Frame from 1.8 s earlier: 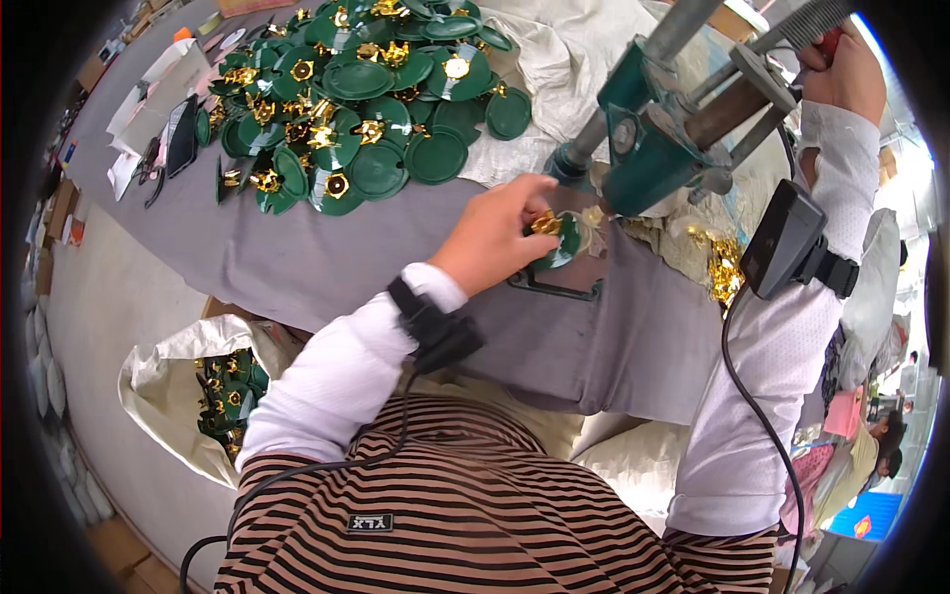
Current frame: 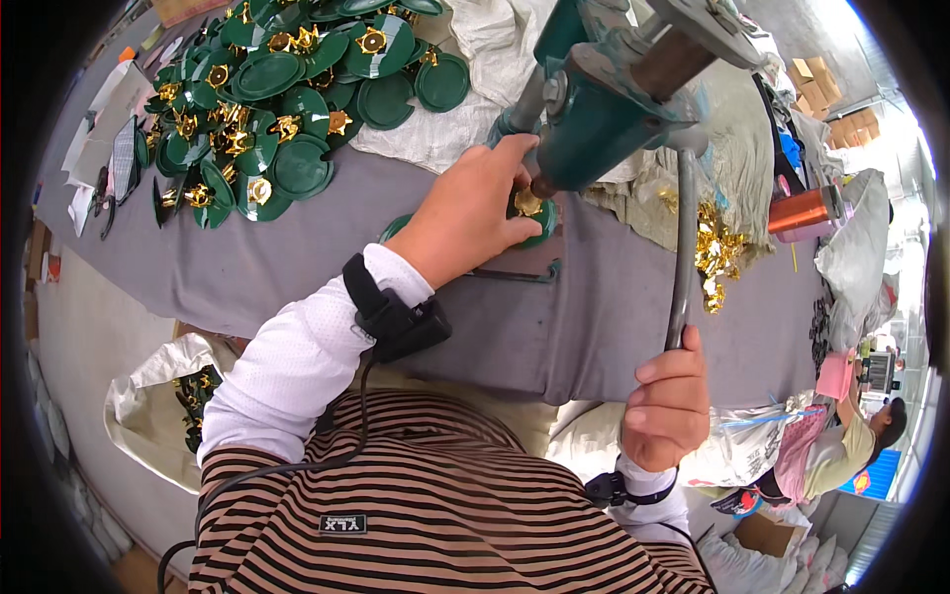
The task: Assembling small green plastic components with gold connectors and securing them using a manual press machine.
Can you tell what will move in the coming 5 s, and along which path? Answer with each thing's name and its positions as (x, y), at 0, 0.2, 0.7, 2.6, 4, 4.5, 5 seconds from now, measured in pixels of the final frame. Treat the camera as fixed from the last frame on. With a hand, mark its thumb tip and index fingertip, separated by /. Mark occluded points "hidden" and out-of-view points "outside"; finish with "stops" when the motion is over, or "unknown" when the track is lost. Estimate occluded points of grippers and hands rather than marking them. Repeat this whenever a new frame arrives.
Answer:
metal press lever with red knob: (684, 260) (760, 213) (725, 52) (771, 134) (739, 58) (749, 91) (761, 149)
green disc with gold connector: (531, 217) (533, 215) (407, 252) hidden hidden hidden hidden
green disc with gold connector: hidden hidden hidden (521, 208) (385, 268) (385, 268) hidden
green disc with gold connector: hidden hidden hidden (311, 196) (346, 240) (389, 195) (520, 207)
left hand: (528, 220)/(525, 154) (536, 221)/(525, 156) (406, 244)/(401, 204) (518, 210)/(507, 144) (319, 261)/(326, 238) (400, 218)/(388, 164) (522, 209)/(515, 162)
right hand: (672, 420)/(658, 425) (877, 384)/(836, 396) unknown

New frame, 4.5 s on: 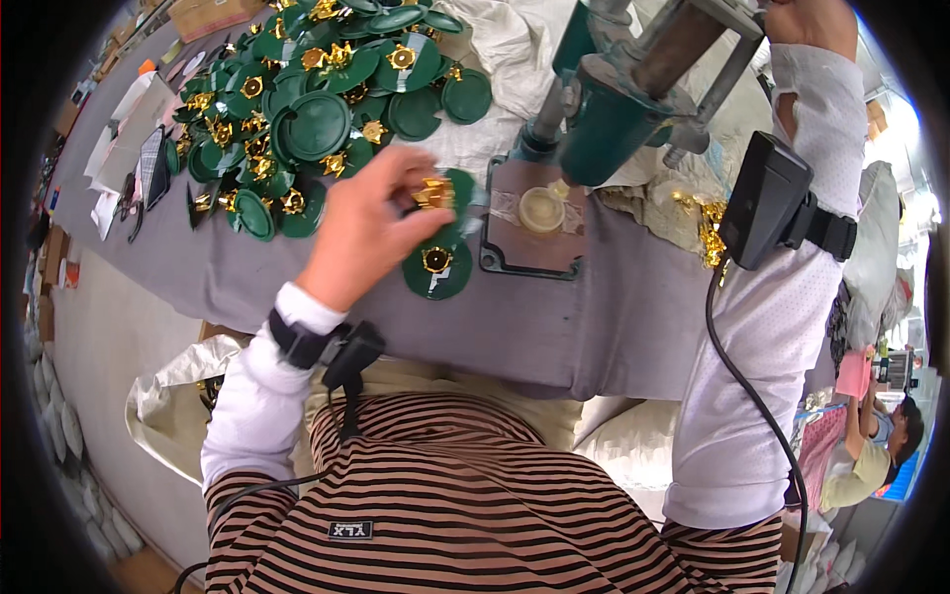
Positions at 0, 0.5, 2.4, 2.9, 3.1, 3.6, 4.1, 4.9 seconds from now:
metal press lever with red knob: (774, 113) (783, 165) hidden hidden hidden (714, 262) (763, 87) (761, 79)
green disc with gold connector: (442, 196) (563, 215) hidden hidden hidden hidden hidden hidden
green disc with gold connector: (298, 206) (298, 206) (366, 220) (526, 226) (570, 221) (573, 218) (509, 220) hidden
left hand: (451, 219)/(442, 166) (565, 217)/(560, 172) (365, 222)/(365, 189) (532, 224)/(520, 163) (570, 222)/(557, 166) (569, 223)/(563, 151) (504, 221)/(486, 158) (495, 185)/(499, 166)

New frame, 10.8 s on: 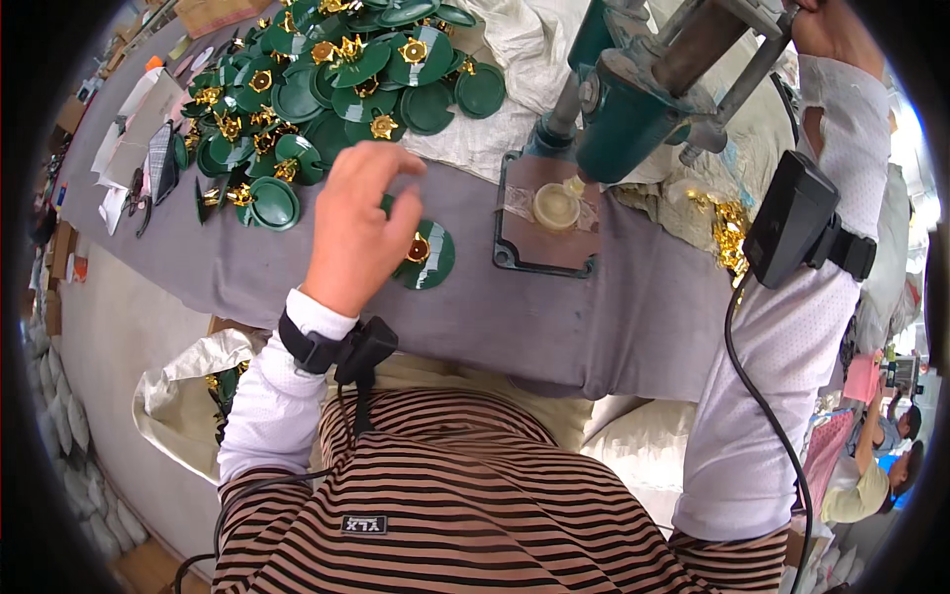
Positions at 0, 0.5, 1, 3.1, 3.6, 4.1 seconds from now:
metal press lever with red knob: hidden hidden hidden (773, 72) (750, 84) hidden
green disc with gold connector: (386, 211) (470, 203) (559, 203) hidden hidden hidden
green disc with gold connector: hidden hidden hidden (298, 244) (401, 265) (563, 215)
left hand: (402, 197)/(407, 171) (467, 210)/(460, 159) (562, 218)/(551, 140) (321, 264)/(299, 230) (400, 278)/(386, 243) (556, 217)/(547, 159)

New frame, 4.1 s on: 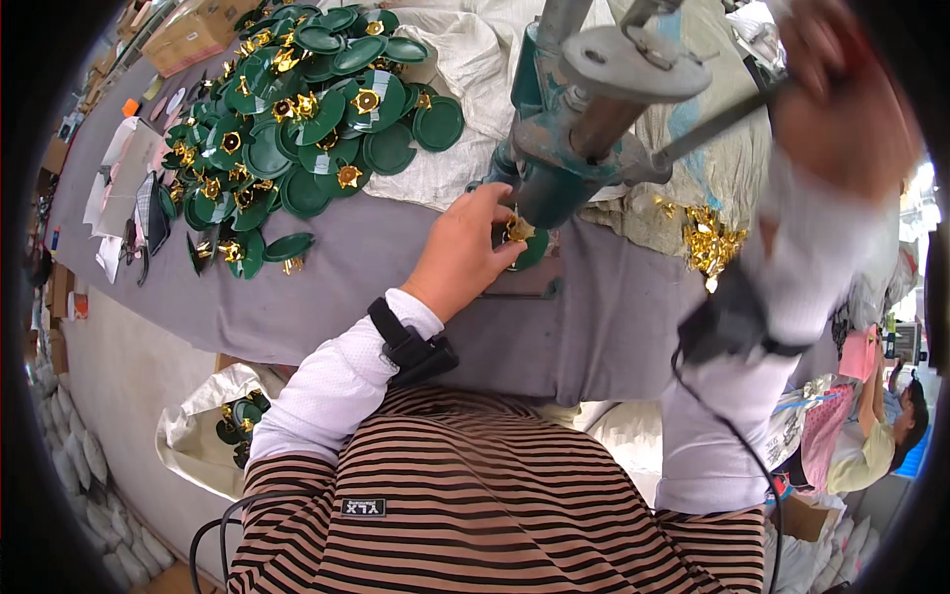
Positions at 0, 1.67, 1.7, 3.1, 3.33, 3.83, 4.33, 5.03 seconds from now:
metal press lever with red knob: hidden (700, 91) (704, 92) (722, 96) (730, 86) (732, 91) (708, 88) (678, 91)
green disc with gold connector: (521, 242) (385, 277) (385, 277) (384, 325) (310, 359) hidden hidden hidden
green disc with gold connector: (289, 249) (505, 243) (506, 245) (405, 282) (326, 321) hidden hidden hidden
green disc with gold connector: (242, 252) (242, 252) (242, 252) (242, 252) (242, 252) (247, 249) (479, 244) (504, 235)
left hand: (515, 245)/(501, 190) (505, 259)/(500, 226) (509, 258)/(502, 226) (398, 287)/(388, 262) (319, 331)/(310, 318) (252, 260)/(234, 243) (476, 260)/(456, 211) (498, 245)/(510, 177)

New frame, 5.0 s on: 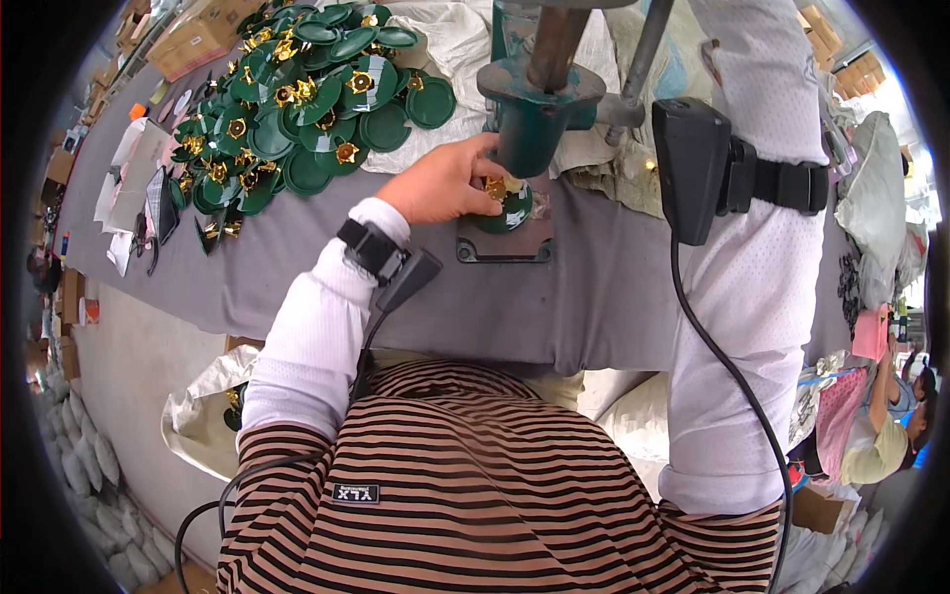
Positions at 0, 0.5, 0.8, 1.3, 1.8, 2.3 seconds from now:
metal press lever with red knob: (649, 45) (693, 54) (639, 211) (678, 42) (666, 53) (669, 44)
green disc with gold connector: (500, 200) (514, 201) (513, 206) (478, 206) (398, 231) (398, 231)
green disc with gold connector: (341, 151) (341, 151) (341, 151) (341, 151) (349, 153) (515, 201)
left hand: (494, 209)/(505, 147) (515, 212)/(488, 138) (513, 222)/(493, 146) (476, 213)/(455, 157) (356, 165)/(352, 137) (508, 208)/(500, 183)

